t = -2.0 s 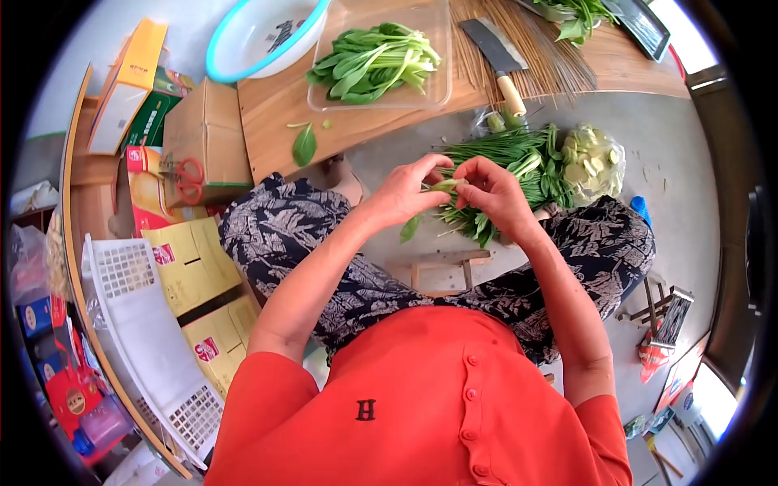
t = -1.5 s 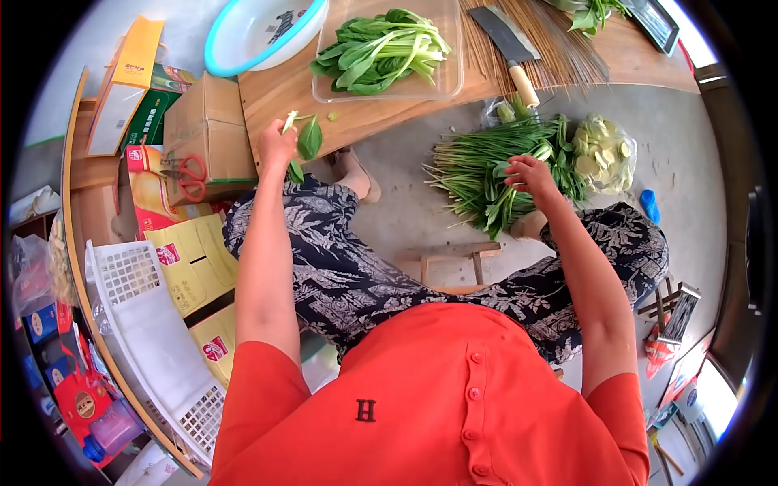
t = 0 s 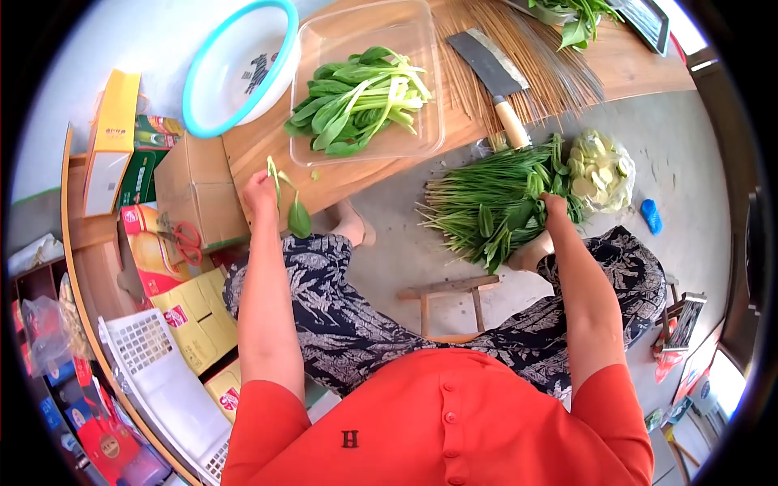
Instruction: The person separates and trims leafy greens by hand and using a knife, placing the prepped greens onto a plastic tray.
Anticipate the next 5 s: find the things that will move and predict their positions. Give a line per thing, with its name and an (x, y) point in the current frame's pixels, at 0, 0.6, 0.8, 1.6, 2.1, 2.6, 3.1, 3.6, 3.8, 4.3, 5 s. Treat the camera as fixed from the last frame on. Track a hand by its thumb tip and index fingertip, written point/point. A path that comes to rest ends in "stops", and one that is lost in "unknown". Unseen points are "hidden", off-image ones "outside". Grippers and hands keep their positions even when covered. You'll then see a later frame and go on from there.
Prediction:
head of bok choy: (535, 194) (548, 205) (547, 224) (471, 278) (500, 281) (511, 312) (498, 240) (501, 264) (502, 290) (497, 292) (519, 295)
bunch of bok choy leaves: hidden hidden hidden hidden hidden hidden hidden (361, 247) (397, 260) (426, 295) (365, 232)
left hand: (272, 176)/(267, 173) (298, 110)/(289, 98) (289, 186)/(276, 189) (430, 225)/(442, 192) (475, 259)/(486, 218) (460, 243)/(483, 241) (471, 232)/(455, 206) (438, 225)/(446, 210) (423, 212)/(433, 212) (474, 255)/(472, 239) (430, 220)/(438, 215)
right hand: (535, 199)/(536, 201) (561, 200)/(557, 191) (561, 220)/(548, 204) (487, 281)/(475, 243) (513, 268)/(493, 239) (515, 292)/(489, 274) (485, 247)/(489, 217) (487, 253)/(484, 226) (500, 267)/(482, 256) (509, 247)/(466, 264) (507, 253)/(484, 265)

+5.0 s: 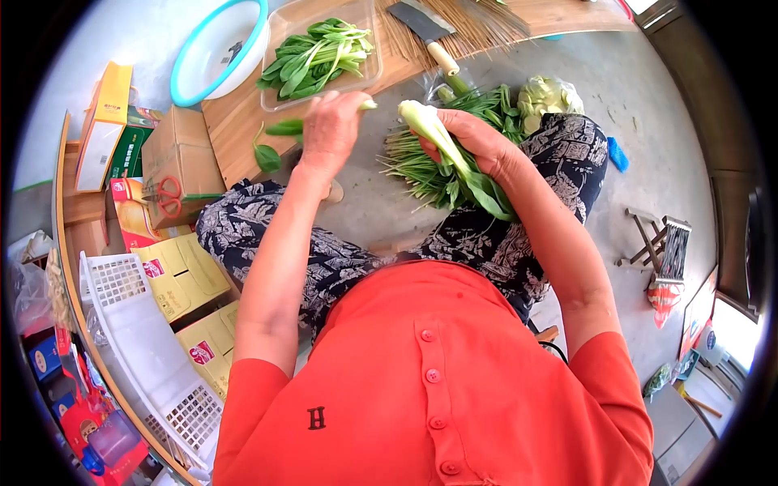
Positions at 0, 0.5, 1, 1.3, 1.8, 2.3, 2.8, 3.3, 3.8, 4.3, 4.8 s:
head of bok choy: (452, 154) (437, 155) (443, 158) (430, 153) (432, 149) (426, 131) (436, 152) (453, 151) (447, 139) (429, 131) (438, 142)
bunch of bok choy leaves: (310, 120) (378, 175) (334, 141) (377, 188) (378, 157) (390, 174) (374, 171) (298, 120) (308, 53) (308, 61) (308, 61)
left hand: (362, 105)/(368, 101) (402, 113)/(398, 110) (386, 120)/(389, 107) (382, 107)/(386, 109) (391, 123)/(389, 113) (413, 118)/(407, 116) (407, 122)/(407, 117) (357, 104)/(362, 91) (350, 39)/(350, 8) (414, 106)/(411, 96) (383, 108)/(389, 101)
right hand: (427, 112)/(412, 131) (415, 113)/(414, 115) (416, 121)/(409, 125) (412, 122)/(410, 110) (416, 131)/(412, 117) (412, 134)/(415, 109) (412, 119)/(413, 113) (428, 103)/(413, 119) (436, 97)/(426, 102) (416, 108)/(415, 97) (415, 123)/(404, 124)

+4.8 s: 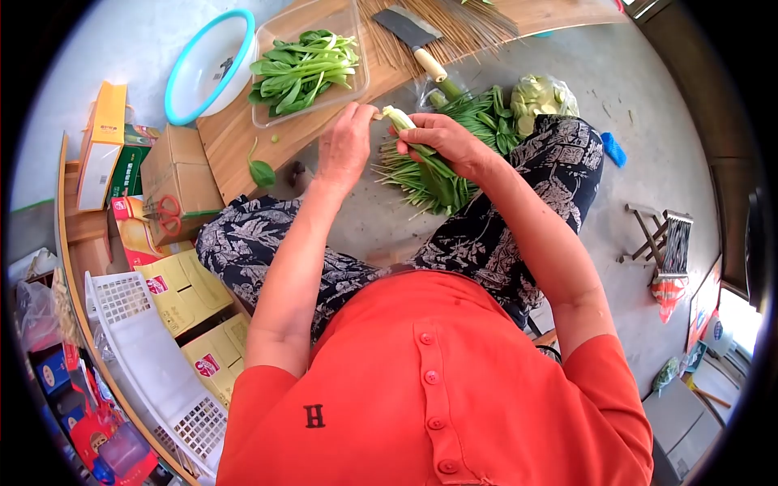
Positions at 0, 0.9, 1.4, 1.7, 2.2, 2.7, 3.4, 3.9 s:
cleaver with wooden handle: (412, 36) (412, 36) (412, 36) (412, 36) (412, 36) (407, 36) (414, 22) (318, 146)
head of bok choy: (425, 153) (413, 151) (421, 145) (429, 142) (408, 149) (311, 165) (275, 164) (275, 161)
small bunch of bok choy leaves: hidden (378, 183) (316, 130) (294, 147) (283, 70) stops
left hand: (369, 121)/(375, 114) (387, 130)/(387, 121) (368, 121)/(373, 113) (333, 120)/(340, 112) (359, 97)/(359, 93) (303, 144)/(313, 137) (283, 153)/(282, 147) (287, 154)/(281, 145)
right hand: (401, 135)/(391, 136) (398, 131)/(403, 138) (401, 125)/(402, 140) (410, 125)/(413, 140) (395, 138)/(395, 144) (411, 68)/(414, 50) (417, 47)/(427, 30) (358, 179)/(343, 154)

